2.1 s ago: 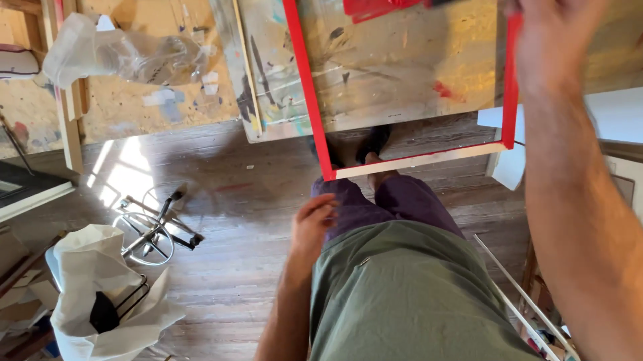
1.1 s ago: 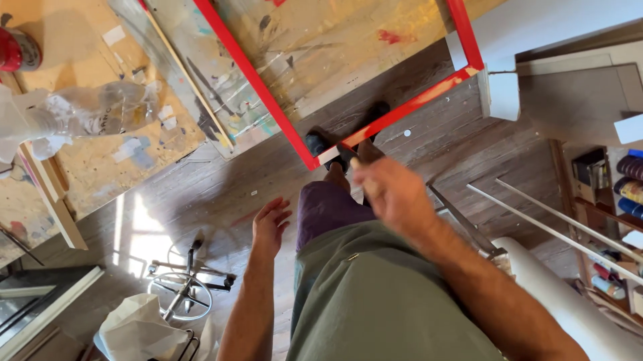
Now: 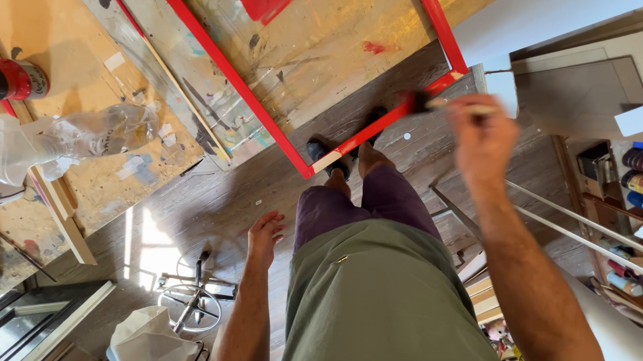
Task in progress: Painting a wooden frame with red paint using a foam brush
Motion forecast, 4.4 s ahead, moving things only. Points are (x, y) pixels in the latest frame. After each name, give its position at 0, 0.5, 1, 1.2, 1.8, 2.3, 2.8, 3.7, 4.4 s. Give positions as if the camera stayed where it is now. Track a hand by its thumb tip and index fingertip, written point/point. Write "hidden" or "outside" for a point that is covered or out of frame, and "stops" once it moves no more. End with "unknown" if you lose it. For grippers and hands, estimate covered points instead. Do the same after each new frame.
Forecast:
foam brush with wooden handle: (447, 103) (472, 97) (493, 94) (435, 124) (441, 124) (478, 94) (367, 149) (348, 163) (340, 177)
left hand: (276, 222)/(277, 213) (273, 225)/(274, 216) (268, 224)/(269, 215) (269, 226)/(270, 217) (271, 224)/(272, 215) (270, 225)/(270, 216) (268, 229)/(269, 221) (274, 174)/(296, 162) (274, 176)/(296, 165)
right hand: (456, 107)/(454, 106) (471, 93)/(476, 93) (496, 93)/(504, 90) (428, 138)/(432, 133) (440, 136)/(445, 131) (471, 103)/(472, 102) (375, 151)/(374, 151) (356, 158)/(356, 159) (345, 175)/(345, 173)

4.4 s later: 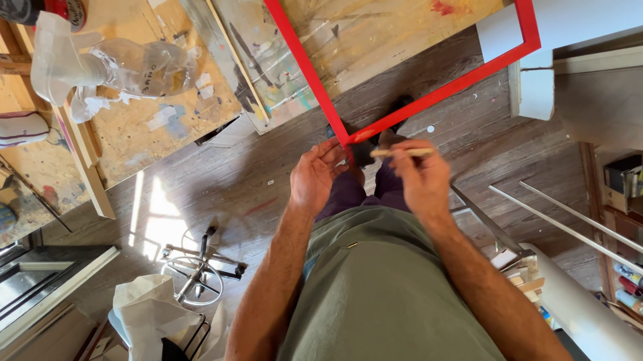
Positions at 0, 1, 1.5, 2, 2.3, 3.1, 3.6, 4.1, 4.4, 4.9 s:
foam brush with wooden handle: (390, 152) (389, 145) (413, 137) (515, 98) (423, 122) (499, 98) (570, 14) outside outside (623, 3)
left hand: (313, 148)/(337, 139) (315, 150)/(339, 137) (314, 148)/(339, 137) (305, 153)/(329, 140) (302, 153)/(324, 141) (311, 167)/(321, 156) (327, 180)/(335, 170) (369, 159)/(369, 149) (388, 143)/(384, 132) (391, 140)/(385, 122)
right hand: (395, 151)/(396, 148) (394, 141)/(394, 139) (423, 132)/(421, 131) (534, 93)/(538, 93) (435, 123)/(438, 124) (485, 114)/(488, 115) outside/(571, 6) outside outside outside

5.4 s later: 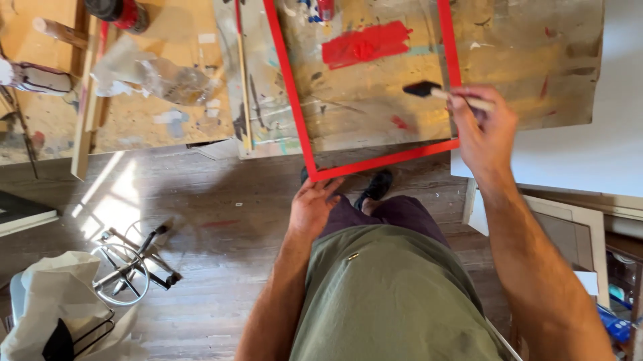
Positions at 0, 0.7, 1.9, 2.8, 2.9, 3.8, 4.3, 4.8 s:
red wooden frame: (370, 70) (346, 71) (412, 46) (445, 50) (440, 44) (419, 51) (416, 54) (412, 59)
foam brush with wooden handle: (446, 95) (379, 39) outside (592, 155) (436, 233) (472, 199) (377, 255) (468, 230)
left hand: (324, 193)/(322, 171) (306, 203)/(306, 183) (308, 198)/(314, 166) (335, 211)/(336, 206) (334, 211)/(331, 205) (333, 222)/(339, 163) (337, 224)/(342, 158) (334, 222)/(345, 163)
right hand: (454, 98)/(456, 93) (382, 44)/(385, 34) outside (573, 186)/(587, 195) (418, 266)/(423, 268) (491, 233)/(499, 229) (382, 285)/(381, 286) (469, 261)/(471, 268)

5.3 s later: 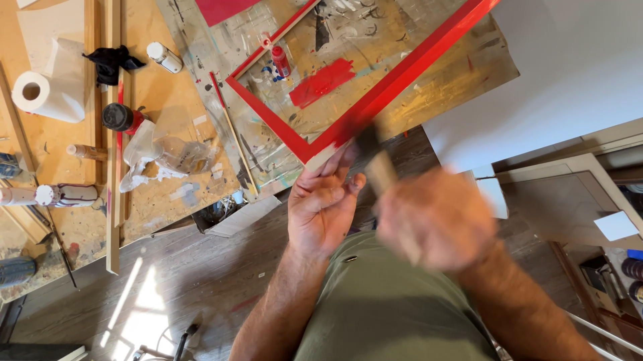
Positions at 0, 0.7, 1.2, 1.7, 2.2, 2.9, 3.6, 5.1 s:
red wooden frame: (350, 52) (352, 54) (344, 61) (342, 66) (351, 69) (360, 79) (353, 82) (347, 87)
foam brush with wooden handle: (382, 175) (329, 242) (334, 219) (378, 180) (407, 165) (544, 65) (586, 55) (578, 52)
left hand: (343, 191)/(333, 144) (338, 181)/(336, 156) (342, 194)/(326, 163) (341, 203)/(327, 186) (335, 207)/(326, 157) (325, 231)/(297, 184) (315, 238)/(292, 188) (301, 242)/(282, 192)
right hand: (376, 222)/(393, 240) (349, 274)/(343, 267) (325, 259)/(343, 254) (395, 186)/(401, 183) (425, 171)/(430, 166) (558, 63)/(567, 64) (593, 64)/(601, 67) (598, 55)/(610, 51)

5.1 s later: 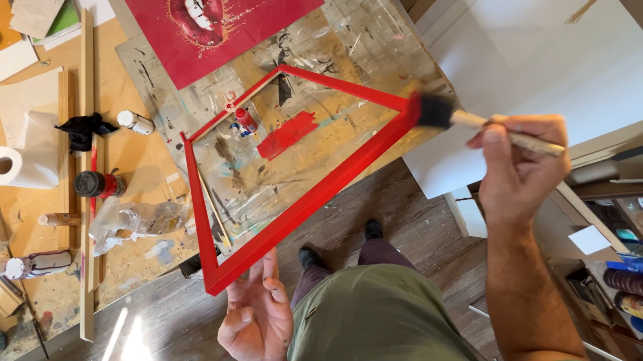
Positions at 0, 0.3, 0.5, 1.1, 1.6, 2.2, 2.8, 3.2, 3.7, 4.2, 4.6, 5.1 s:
red wooden frame: (289, 155) (289, 156) (290, 157) (286, 157) (288, 159) (287, 156) (281, 161) (275, 161) (298, 153) (289, 159) (302, 137) (301, 103)
foam brush with wooden handle: (477, 124) (497, 144) (466, 151) (468, 150) (498, 130) (423, 174) (396, 246) (370, 282) (400, 273) (451, 243) (479, 151) (397, 147)
left hand: (251, 310)/(232, 261) (249, 310)/(225, 263) (249, 310)/(227, 264) (251, 311)/(226, 263) (252, 312)/(229, 263) (253, 310)/(234, 261) (271, 320)/(252, 263) (266, 293)/(272, 249) (210, 191)/(217, 181) (206, 175)/(206, 170) (230, 191)/(225, 181) (281, 183)/(276, 179)
right hand: (493, 127)/(502, 124) (515, 149)/(524, 144) (474, 158)/(488, 146) (477, 152)/(483, 148) (510, 135)/(508, 139) (430, 193)/(436, 203) (417, 241)/(413, 239) (390, 277)/(386, 279) (416, 278)/(406, 269) (467, 249)/(465, 258) (492, 140)/(489, 138) unknown

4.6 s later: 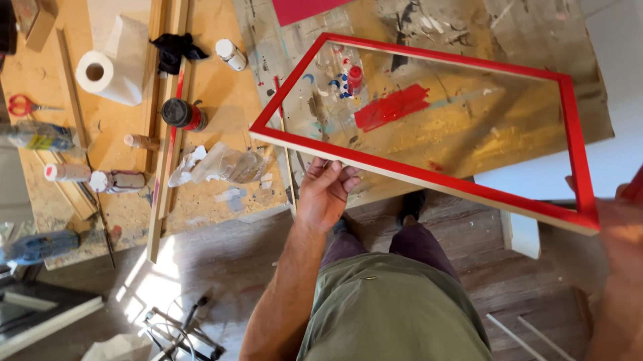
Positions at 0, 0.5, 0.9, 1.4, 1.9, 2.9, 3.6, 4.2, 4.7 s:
red wooden frame: (427, 120) (451, 83) (460, 76) (430, 67) (419, 64) (463, 59) (456, 67) (456, 69) (446, 73)
foam brush with wooden handle: (634, 188) (523, 156) (454, 136) (435, 83) (428, 93) (515, 117) outside outside outside
left hand: (340, 165)/(338, 152) (401, 171)/(400, 166) (415, 186)/(405, 169) (406, 173)/(420, 159) (399, 169)/(417, 149) (382, 140)/(393, 129) (374, 139)/(384, 124) (372, 143)/(385, 140) (364, 146)/(379, 141)

